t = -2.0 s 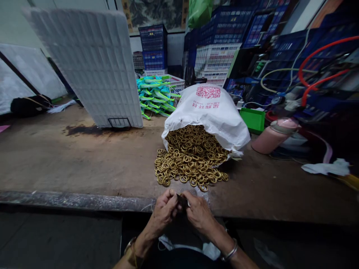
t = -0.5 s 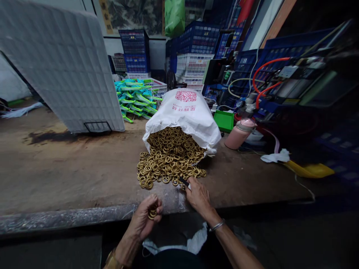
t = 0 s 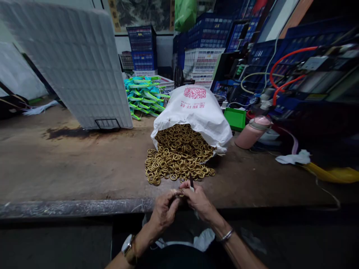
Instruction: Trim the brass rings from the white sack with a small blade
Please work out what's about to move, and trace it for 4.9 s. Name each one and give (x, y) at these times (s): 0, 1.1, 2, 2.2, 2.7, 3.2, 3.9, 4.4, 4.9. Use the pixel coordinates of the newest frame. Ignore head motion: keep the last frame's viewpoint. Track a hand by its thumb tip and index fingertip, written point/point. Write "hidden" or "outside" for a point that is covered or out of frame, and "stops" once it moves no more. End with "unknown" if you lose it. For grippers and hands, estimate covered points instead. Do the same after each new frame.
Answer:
small dark trimming blade: (192, 185) (185, 186) (175, 186) (170, 196) (173, 187) (170, 182) (180, 186) stops
brass ring: (180, 194) (174, 191) (166, 192) (163, 195) (167, 198) hidden hidden hidden hidden
left hand: (180, 201)/(183, 195) (171, 191)/(170, 197) (165, 192)/(164, 198) (165, 192)/(163, 197) (164, 197)/(163, 204) (159, 195)/(162, 194) (167, 192)/(168, 191) (170, 195)/(167, 200) (170, 189)/(167, 199)
right hand: (182, 189)/(181, 189) (179, 189)/(176, 194) (182, 193)/(175, 187) (179, 200)/(170, 195) (182, 192)/(176, 187) (179, 183)/(174, 180) (169, 194)/(174, 199) (171, 190)/(173, 198) (171, 186)/(174, 193)

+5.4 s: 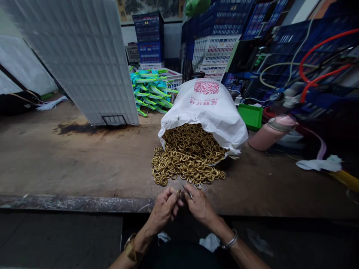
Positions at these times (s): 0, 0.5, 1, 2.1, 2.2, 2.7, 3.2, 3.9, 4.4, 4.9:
small dark trimming blade: (188, 192) (184, 193) (191, 184) (197, 186) (196, 186) (190, 187) (192, 186) (187, 191) (210, 182) (206, 187)
brass ring: hidden hidden hidden (183, 189) (182, 190) (181, 192) (181, 191) (185, 203) hidden hidden
left hand: (178, 192)/(179, 201) (180, 199)/(178, 206) (178, 199)/(178, 201) (180, 190)/(179, 186) (180, 190)/(181, 190) (183, 194)/(183, 198) (180, 191)/(177, 195) (184, 204)/(180, 208) (186, 226)/(182, 237) unknown
right hand: (186, 194)/(184, 197) (193, 200)/(185, 195) (195, 188)/(192, 178) (186, 189)/(187, 194) (184, 190)/(186, 195) (181, 188)/(185, 196) (186, 188)/(186, 197) (195, 200)/(187, 193) (211, 184)/(213, 183) (208, 190)/(206, 187)

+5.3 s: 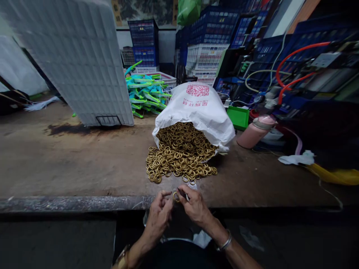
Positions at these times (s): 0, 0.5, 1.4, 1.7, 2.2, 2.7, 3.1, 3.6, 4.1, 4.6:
small dark trimming blade: (182, 193) (179, 192) (181, 192) (174, 199) (172, 188) (155, 184) (176, 180) (186, 183) (184, 187) (184, 195)
brass ring: (176, 197) (171, 196) (171, 195) (168, 196) (162, 200) (145, 200) (148, 201) hidden hidden hidden
brass ring: hidden hidden hidden hidden hidden hidden (170, 180) (174, 190) (174, 193) (175, 194)
left hand: (173, 198)/(173, 197) (172, 198)/(173, 204) (167, 194)/(167, 201) (167, 194)/(165, 202) (160, 201)/(160, 208) (141, 196)/(145, 199) (148, 194)/(149, 200) (163, 189)/(164, 194) (173, 192)/(172, 198) (175, 192)/(171, 201)
right hand: (180, 195)/(177, 196) (173, 193)/(176, 204) (175, 190)/(174, 197) (181, 206)/(171, 201) (180, 194)/(173, 190) (164, 186)/(158, 181) (173, 180)/(169, 179) (175, 188)/(172, 186) (175, 192)/(174, 193) (176, 193)/(174, 194)

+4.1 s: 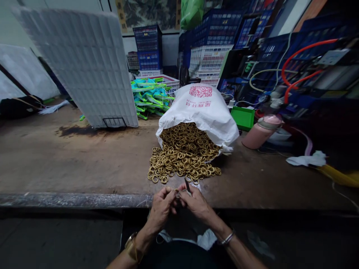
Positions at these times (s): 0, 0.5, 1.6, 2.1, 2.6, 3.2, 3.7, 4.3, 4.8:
small dark trimming blade: (187, 186) (188, 194) (187, 184) (187, 183) (177, 197) (171, 181) (163, 179) (176, 177) (182, 177)
brass ring: (177, 192) (179, 193) (179, 193) (178, 193) (173, 192) (161, 200) (154, 201) hidden hidden
handful of brass rings: hidden hidden hidden hidden hidden (154, 216) (149, 214) (150, 209) (156, 196)
left hand: (176, 190)/(176, 196) (178, 191)/(174, 199) (181, 194)/(179, 200) (176, 193)/(174, 199) (174, 193)/(171, 199) (159, 199)/(159, 207) (152, 195)/(155, 198) (155, 194)/(155, 196) (163, 182)/(162, 183)
right hand: (178, 191)/(178, 192) (180, 192)/(178, 194) (178, 187)/(181, 195) (178, 185)/(181, 195) (186, 203)/(177, 198) (176, 184)/(171, 181) (169, 182)/(165, 177) (170, 175)/(169, 180) (176, 180)/(176, 185)

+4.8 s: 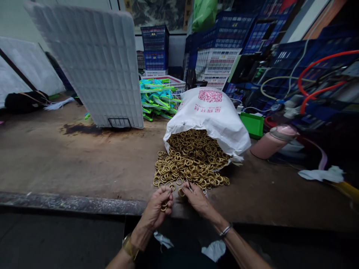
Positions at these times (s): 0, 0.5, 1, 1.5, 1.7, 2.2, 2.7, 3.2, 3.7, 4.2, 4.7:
small dark trimming blade: (190, 186) (191, 185) (188, 190) (192, 190) (180, 198) (183, 190) (172, 186) (179, 186) (186, 195) (189, 192) (192, 193)
handful of brass rings: (164, 206) hidden hidden hidden hidden hidden (149, 211) (156, 211) hidden hidden hidden
brass ring: (182, 192) (182, 198) (180, 196) (182, 195) (177, 194) (177, 201) hidden hidden hidden hidden hidden
brass ring: hidden hidden hidden hidden hidden hidden hidden (176, 189) (177, 197) (180, 200) (180, 202)
left hand: (171, 192)/(170, 191) (181, 197)/(185, 198) (181, 195)/(180, 199) (178, 193)/(176, 200) (178, 193)/(176, 198) (175, 201)/(173, 207) (153, 194)/(155, 196) (162, 195)/(161, 199) (178, 196)/(177, 202) (183, 200)/(182, 208) (179, 202)/(176, 209)
right hand: (183, 188)/(184, 194) (181, 192)/(182, 194) (181, 191)/(183, 201) (185, 190)/(184, 197) (188, 205)/(180, 199) (192, 199)/(185, 194) (174, 189)/(175, 186) (178, 188)/(176, 191) (177, 194)/(172, 199) (182, 193)/(185, 207) (182, 195)/(184, 208)

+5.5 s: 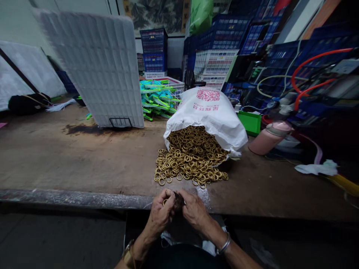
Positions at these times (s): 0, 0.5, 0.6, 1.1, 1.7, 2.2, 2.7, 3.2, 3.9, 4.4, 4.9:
small dark trimming blade: (179, 198) (181, 181) (177, 179) (180, 181) (193, 183) (188, 190) (183, 196) (180, 193) (171, 177) (178, 193) (185, 187)
brass ring: (175, 195) (168, 196) (168, 196) hidden hidden hidden hidden hidden hidden hidden hidden
left hand: (176, 195)/(173, 203) (167, 192)/(168, 199) (165, 192)/(166, 199) (164, 189)/(166, 196) (177, 190)/(176, 196) (179, 190)/(177, 200) (181, 190)/(178, 197) (178, 196)/(176, 203) (162, 194)/(165, 194) (171, 190)/(171, 197) (178, 194)/(179, 203)
right hand: (187, 205)/(178, 200) (186, 185)/(182, 179) (183, 184)/(180, 179) (185, 184)/(182, 183) (181, 187)/(184, 192) (181, 188)/(183, 195) (189, 201)/(182, 200) (189, 197)/(183, 195) (175, 182)/(175, 179) (179, 194)/(178, 193) (178, 189)/(180, 199)

